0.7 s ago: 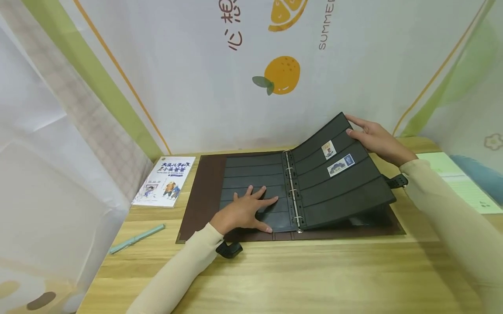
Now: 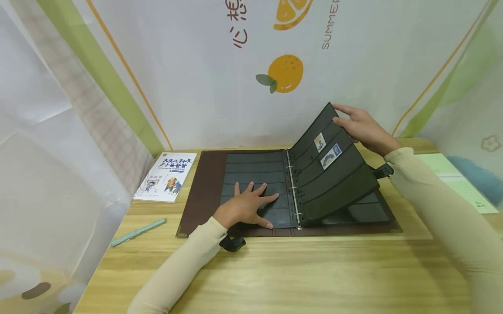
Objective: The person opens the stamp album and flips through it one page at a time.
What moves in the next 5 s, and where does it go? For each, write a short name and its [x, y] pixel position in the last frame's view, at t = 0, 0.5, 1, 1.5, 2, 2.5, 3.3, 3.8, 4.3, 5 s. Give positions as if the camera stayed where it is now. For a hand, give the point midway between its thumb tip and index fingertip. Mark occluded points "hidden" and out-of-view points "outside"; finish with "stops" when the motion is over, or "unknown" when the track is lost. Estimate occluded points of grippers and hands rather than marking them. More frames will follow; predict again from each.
black album page with pale and blue stamps: [330, 170] [318, 164] [310, 160] [303, 166] [288, 164] [269, 172] [254, 187] [257, 190] stops
left hand: [275, 212] [276, 212] [301, 145] [315, 137] [282, 141] [250, 157] [218, 184] [224, 196] [266, 206] [279, 209]
right hand: [334, 109] [317, 103] [308, 103] [299, 104] [324, 135] [337, 166] [337, 168] [337, 167] [340, 158] [346, 156]

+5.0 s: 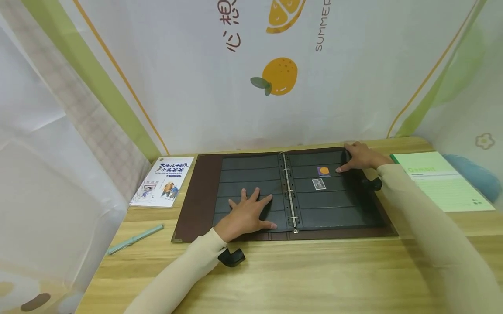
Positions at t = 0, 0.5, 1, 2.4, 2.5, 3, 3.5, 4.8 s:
black album page with orange and grey stamps: [332, 188] [330, 187] [328, 186] [310, 168] [308, 167] [298, 169] [278, 166] [254, 186]
right hand: [343, 157] [342, 158] [346, 150] [312, 104] [309, 104] [296, 103] [295, 107] [328, 173]

